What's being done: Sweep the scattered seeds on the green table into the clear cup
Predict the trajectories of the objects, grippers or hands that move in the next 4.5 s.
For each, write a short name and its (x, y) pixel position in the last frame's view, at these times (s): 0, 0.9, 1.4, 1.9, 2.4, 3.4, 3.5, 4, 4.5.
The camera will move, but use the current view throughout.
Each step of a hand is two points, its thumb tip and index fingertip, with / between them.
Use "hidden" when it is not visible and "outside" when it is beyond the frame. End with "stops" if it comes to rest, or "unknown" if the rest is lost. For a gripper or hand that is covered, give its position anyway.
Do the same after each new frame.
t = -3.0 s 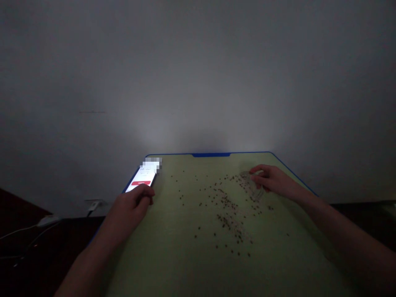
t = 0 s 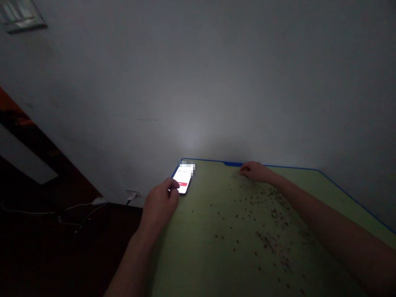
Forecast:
clear plastic protractor: (241, 177) (198, 211) (225, 205) (246, 224) (246, 251) (242, 256) (240, 255) (243, 254) (239, 244)
small dark seeds: (276, 229) (276, 229) (270, 238) (273, 242) (282, 218) stops
right hand: (239, 172)/(238, 175) (197, 206)/(195, 205) (224, 197)/(223, 197) (245, 213)/(244, 216) (247, 234)/(244, 236) (241, 240)/(237, 241) (240, 240)/(236, 241) (240, 238)/(236, 240) (237, 230)/(235, 233)

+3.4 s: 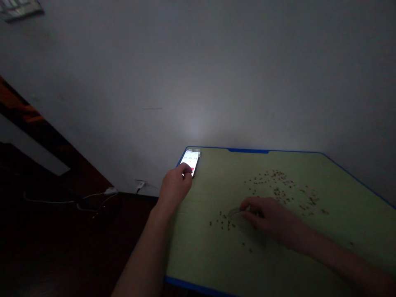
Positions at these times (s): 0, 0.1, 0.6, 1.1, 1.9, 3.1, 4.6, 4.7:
clear plastic protractor: (245, 224) (243, 224) (246, 223) (242, 216) (238, 218) (239, 223) (241, 238) (238, 233)
right hand: (244, 212)/(241, 214) (243, 212)/(240, 214) (244, 210)/(240, 212) (241, 204)/(239, 208) (236, 207)/(233, 209) (237, 210)/(234, 212) (240, 226)/(238, 232) (238, 223)/(236, 227)

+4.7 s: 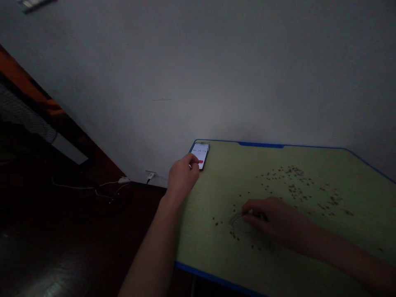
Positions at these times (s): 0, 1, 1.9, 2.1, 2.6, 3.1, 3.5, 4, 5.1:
clear plastic protractor: (248, 227) (241, 218) (255, 243) (240, 241) (240, 253) (247, 233) (223, 220) (214, 250) (267, 189)
small dark seeds: (296, 194) (297, 193) (296, 200) (294, 202) (292, 206) (293, 198) (293, 198) (293, 205) (287, 211)
left hand: (193, 163)/(198, 163) (195, 158)/(196, 153) (194, 160)/(196, 154) (194, 161)/(197, 155) (195, 161)/(198, 157) stops
right hand: (248, 216)/(245, 220) (239, 207)/(236, 210) (256, 228)/(252, 232) (242, 228)/(238, 232) (243, 238)/(239, 243) (245, 220)/(244, 224) (223, 211)/(222, 214) (211, 239)/(211, 244) (264, 181)/(265, 187)

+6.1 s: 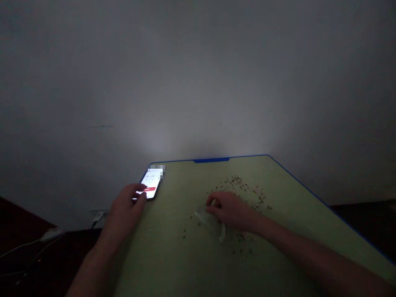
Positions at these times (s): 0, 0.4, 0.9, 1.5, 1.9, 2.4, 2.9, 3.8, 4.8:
clear plastic protractor: (210, 222) (230, 216) (245, 204) (251, 201) (254, 197) (250, 186) (244, 182) (262, 185) hidden
small dark seeds: (241, 195) (233, 216) (232, 211) (233, 209) (234, 208) (234, 208) (234, 207) (235, 207) hidden
right hand: (209, 209)/(209, 208) (231, 205)/(232, 206) (246, 193)/(248, 196) (249, 190)/(251, 193) (250, 189)/(253, 193) (249, 177)/(251, 181) (245, 175)/(247, 179) (260, 177)/(263, 182) unknown

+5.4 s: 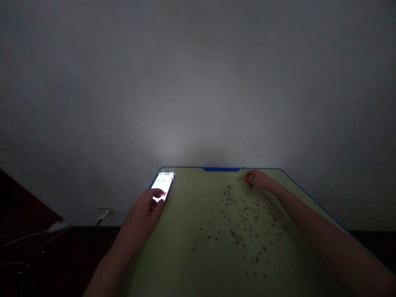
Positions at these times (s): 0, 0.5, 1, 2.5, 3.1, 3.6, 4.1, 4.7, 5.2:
clear plastic protractor: (246, 186) (213, 190) (201, 181) (179, 199) (197, 202) (193, 206) (190, 210) (194, 216) (191, 222)
small dark seeds: (246, 223) (239, 223) (231, 229) (231, 229) (236, 236) (236, 238) (236, 239) (237, 240) (247, 225)
left hand: (163, 199)/(163, 195) (162, 200)/(162, 196) (146, 197)/(148, 193) (147, 198)/(150, 195) (148, 198)/(152, 195) (149, 199)/(152, 195) (150, 199)/(153, 195) stops
right hand: (242, 181)/(242, 177) (212, 184)/(213, 186) (198, 179)/(197, 176) (176, 194)/(177, 193) (195, 195)/(196, 195) (190, 197)/(192, 197) (186, 202)/(187, 202) (191, 206)/(190, 207) (191, 210)/(186, 209)

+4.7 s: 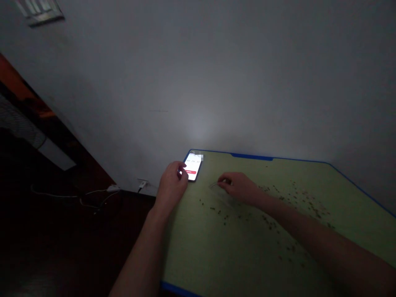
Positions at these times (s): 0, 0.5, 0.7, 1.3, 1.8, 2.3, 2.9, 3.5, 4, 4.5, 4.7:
clear plastic protractor: (221, 193) (219, 197) (220, 199) (224, 203) (262, 206) (204, 198) (262, 241) (229, 172) (222, 177) (222, 182) (227, 184)
small dark seeds: (270, 220) (285, 208) (285, 209) (287, 211) (278, 224) (285, 205) (285, 205) (285, 205) (271, 215) stops
right hand: (219, 184)/(217, 185) (219, 187)/(214, 186) (221, 188)/(216, 187) (228, 192)/(220, 191) (261, 195)/(255, 192) (203, 190)/(202, 193) (261, 229)/(261, 234) (228, 165)/(228, 167) (220, 168)/(220, 171) (222, 172)/(220, 176) (226, 174)/(225, 178)

